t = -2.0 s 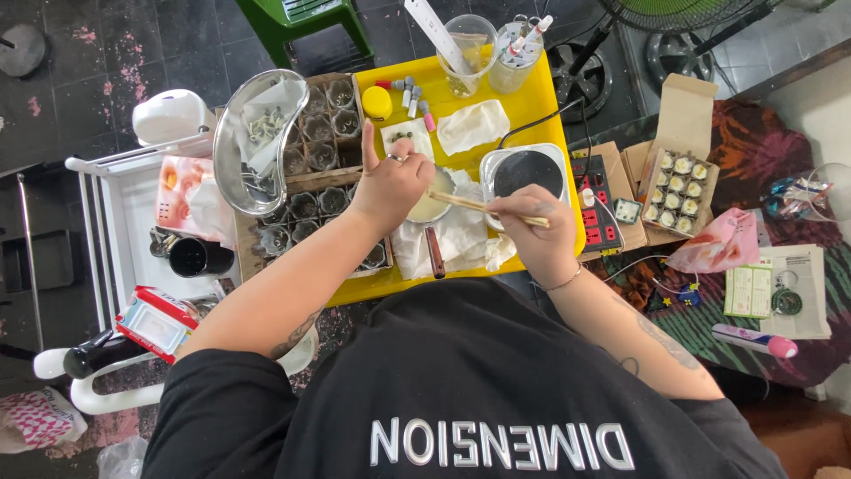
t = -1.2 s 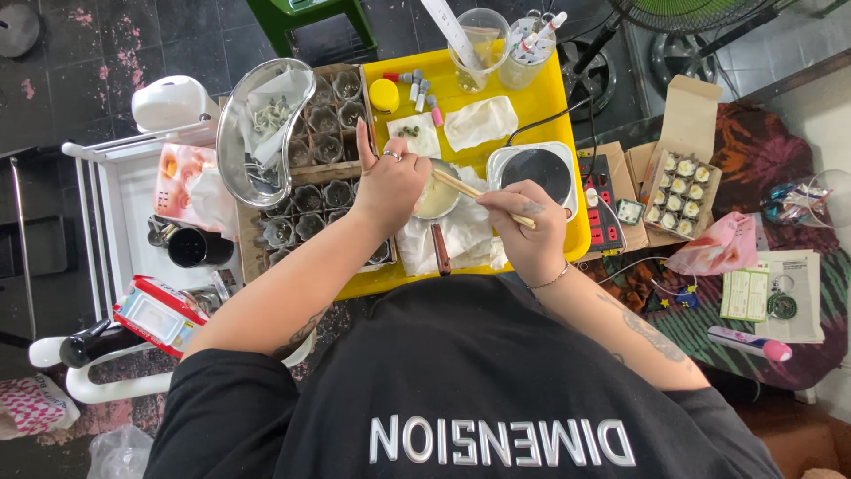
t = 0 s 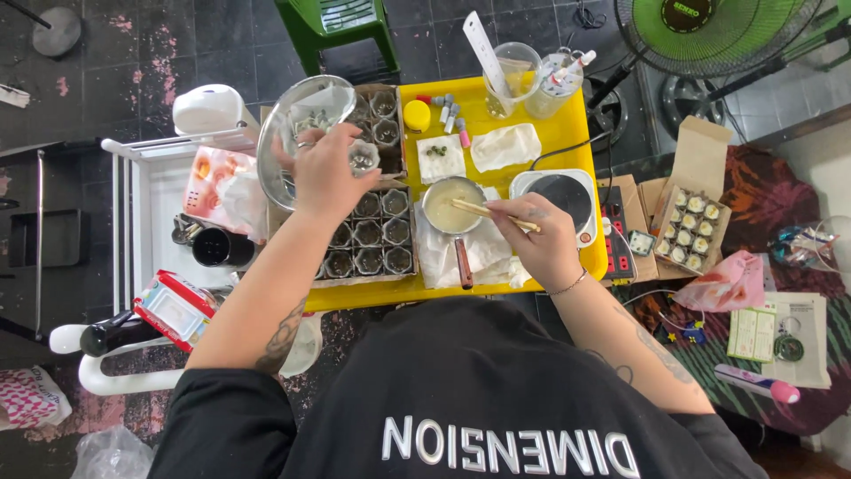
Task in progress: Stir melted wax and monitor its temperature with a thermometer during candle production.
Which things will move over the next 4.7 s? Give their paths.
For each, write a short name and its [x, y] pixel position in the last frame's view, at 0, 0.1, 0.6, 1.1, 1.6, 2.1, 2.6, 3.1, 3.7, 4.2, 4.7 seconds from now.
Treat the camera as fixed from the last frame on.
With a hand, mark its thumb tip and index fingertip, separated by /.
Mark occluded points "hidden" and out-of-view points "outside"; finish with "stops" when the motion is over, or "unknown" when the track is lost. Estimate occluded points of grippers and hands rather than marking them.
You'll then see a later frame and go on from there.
wooden chopsticks: [496, 216] [498, 213] [535, 192] [521, 192] [520, 188] [463, 224] [477, 193] [446, 188] [447, 234] [457, 190] [484, 218]
small faceted glass candle holder: [363, 158] [376, 155] [384, 157] stops
left hand: [375, 174]/[355, 136] [387, 171]/[373, 135] [400, 161]/[389, 138] [419, 195]/[407, 171] [420, 249]/[412, 234] [411, 260]/[405, 243] [383, 262]/[376, 248] [378, 263]/[373, 249] [382, 263]/[377, 250] [386, 264]/[381, 250] [390, 262]/[386, 249]
right hand: [496, 218]/[491, 203] [497, 216]/[491, 201] [547, 189]/[543, 175] [519, 195]/[516, 187] [523, 186]/[521, 179] [453, 227]/[448, 213] [466, 188]/[464, 180] [432, 189]/[426, 175] [452, 244]/[440, 242] [450, 196]/[447, 186] [482, 227]/[475, 217]

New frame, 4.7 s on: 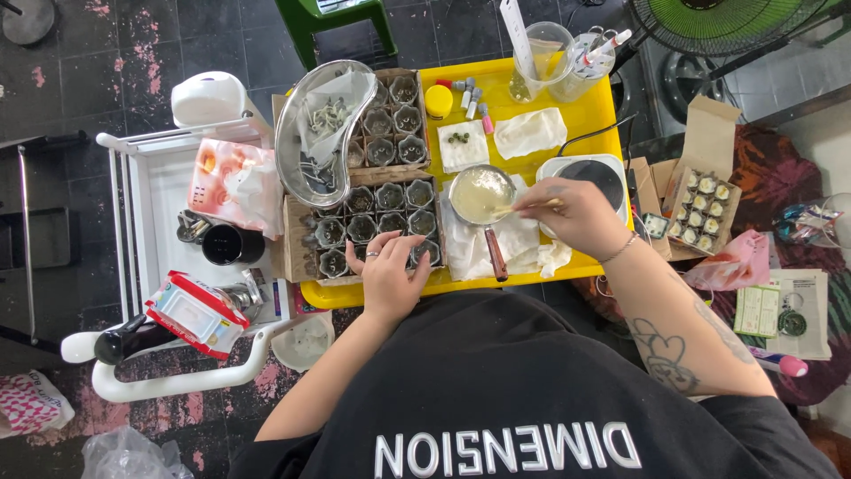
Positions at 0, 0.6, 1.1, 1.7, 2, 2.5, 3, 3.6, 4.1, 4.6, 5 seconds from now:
wooden chopsticks: [527, 208] [553, 209] [530, 239] [569, 227] [550, 230] [565, 217] [527, 240] [549, 222] [577, 222] [568, 213] [556, 218]
left hand: [426, 255]/[421, 242] [444, 250]/[438, 237] [452, 249]/[450, 238] [459, 247]/[456, 236] [461, 246]/[458, 234] [492, 229]/[491, 216] [475, 231]/[476, 216] [476, 243]/[469, 221] [488, 258]/[490, 247] [519, 274]/[516, 256] [509, 274]/[506, 265]
right hand: [524, 217]/[518, 207] [582, 208]/[579, 199] [555, 279]/[531, 271] [602, 237]/[597, 225] [577, 234]/[577, 222] [584, 227]/[590, 218] [551, 290]/[536, 284] [577, 228]/[574, 220] [612, 231]/[612, 223] [599, 220]/[599, 213] [589, 223]/[585, 214]

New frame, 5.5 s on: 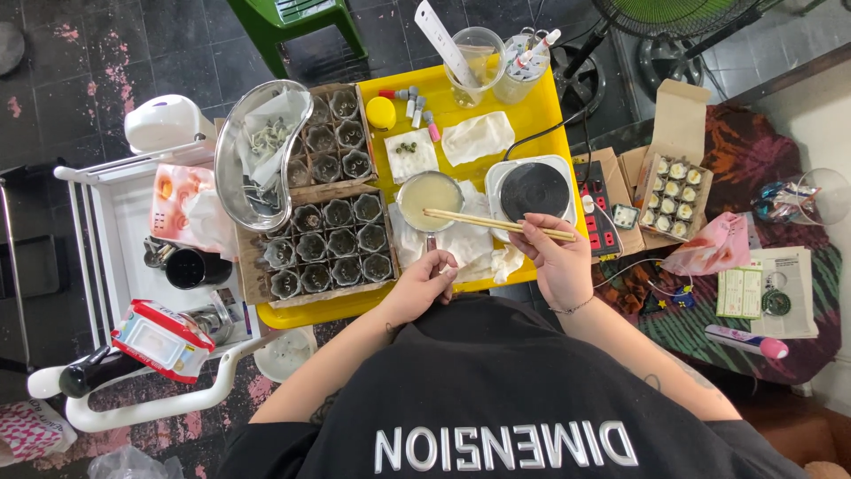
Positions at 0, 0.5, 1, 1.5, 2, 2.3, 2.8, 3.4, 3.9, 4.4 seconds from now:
wooden chopsticks: [500, 224] [511, 212] [531, 216] [541, 234] [478, 264] [488, 268] [646, 249] [680, 220] [668, 192] [626, 163]
small steel saucepan with brown handle: [431, 201] [432, 194] [436, 195] [434, 194] [430, 192] [433, 193] [466, 190] [558, 188] stops
left hand: [454, 273]/[454, 269] [452, 272]/[452, 268] [447, 275]/[446, 271] [446, 272]/[443, 269] [438, 267]/[431, 266] [432, 276]/[424, 274] [454, 279]/[447, 278] [533, 269]/[518, 266] [539, 263]/[527, 259] [546, 265]/[540, 262]
right hand: [532, 227]/[529, 219] [547, 217]/[543, 210] [562, 222]/[564, 214] [563, 246]/[562, 240] [499, 287]/[487, 284] [504, 287]/[495, 283] [665, 266]/[672, 271] [703, 231]/[712, 233] [680, 200]/[688, 191] [628, 173]/[626, 162]

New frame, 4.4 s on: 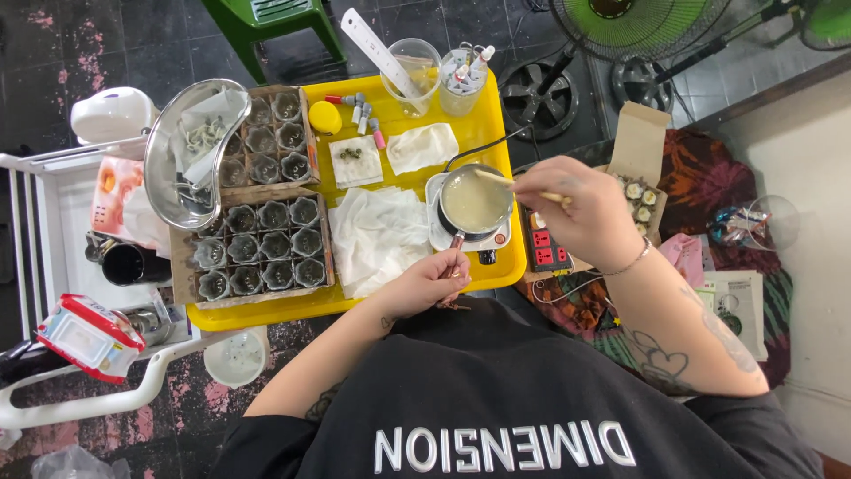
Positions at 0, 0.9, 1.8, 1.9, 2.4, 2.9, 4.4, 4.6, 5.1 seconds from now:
wooden chopsticks: [523, 186] [505, 255] [513, 251] [503, 254] [488, 205] [421, 193] [492, 214] [495, 178] [505, 123]
right hand: [527, 197]/[521, 186] [550, 300]/[531, 291] [512, 269]/[499, 253] [498, 271]/[486, 254] [489, 207]/[485, 190] [429, 234]/[409, 224] [522, 237]/[501, 233] [519, 182]/[504, 177] [515, 112]/[520, 106]

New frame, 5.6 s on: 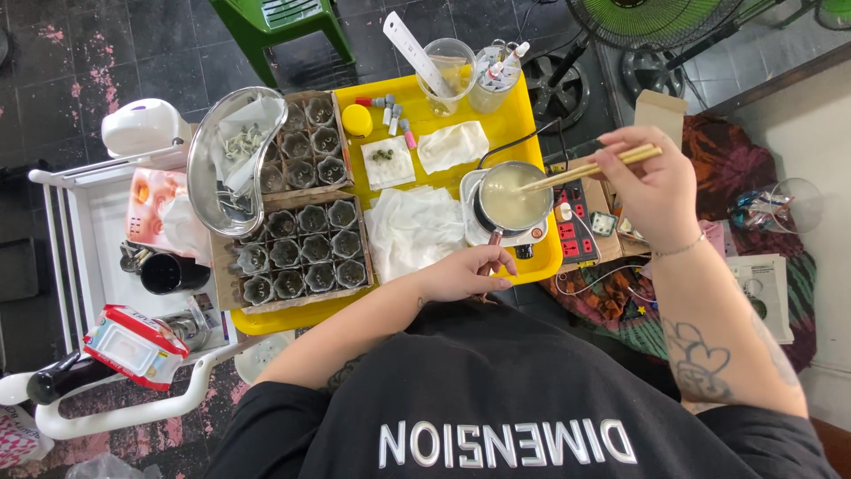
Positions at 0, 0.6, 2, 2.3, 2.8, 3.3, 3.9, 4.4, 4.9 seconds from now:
wooden chopsticks: [589, 170] [607, 223] [560, 172] [555, 167] stops
left hand: [508, 287]/[512, 276] [507, 286]/[511, 275] [517, 201]/[528, 169] [545, 186]/[546, 167] [542, 186]/[543, 173] [544, 179]/[546, 166] [543, 178]/[554, 166] [551, 176]/[555, 172] [549, 178]/[554, 175]
right hand: [604, 158]/[608, 143] [630, 232]/[635, 235] [561, 172]/[567, 161] [556, 173]/[558, 163] [552, 177]/[547, 148] [556, 176]/[558, 135] [535, 186]/[548, 176] [537, 194]/[544, 186] [538, 200]/[541, 196]

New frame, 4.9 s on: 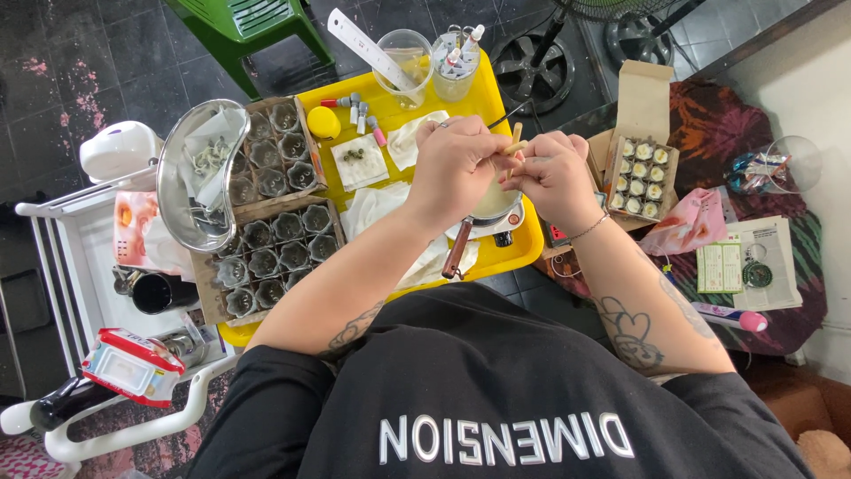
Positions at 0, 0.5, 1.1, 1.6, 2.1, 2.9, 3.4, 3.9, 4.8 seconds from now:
wooden chopsticks: [513, 150] [514, 147] [514, 144] [512, 136] [489, 132] [495, 133] [486, 134] [489, 134] [477, 134]
left hand: [507, 162]/[511, 159] [514, 156]/[512, 152] [513, 150]/[517, 147] [514, 139]/[515, 125] [494, 127]/[496, 117] [497, 135]/[499, 122] [490, 135]/[490, 123] [495, 135]/[496, 124] [497, 132]/[490, 119]
right hand: [507, 185]/[509, 180] [506, 195]/[505, 187] [509, 198]/[506, 192] [513, 195]/[510, 185] [516, 196]/[511, 168] [521, 187]/[533, 125] [533, 189]/[514, 177] [543, 212]/[526, 182] [567, 179]/[538, 177]

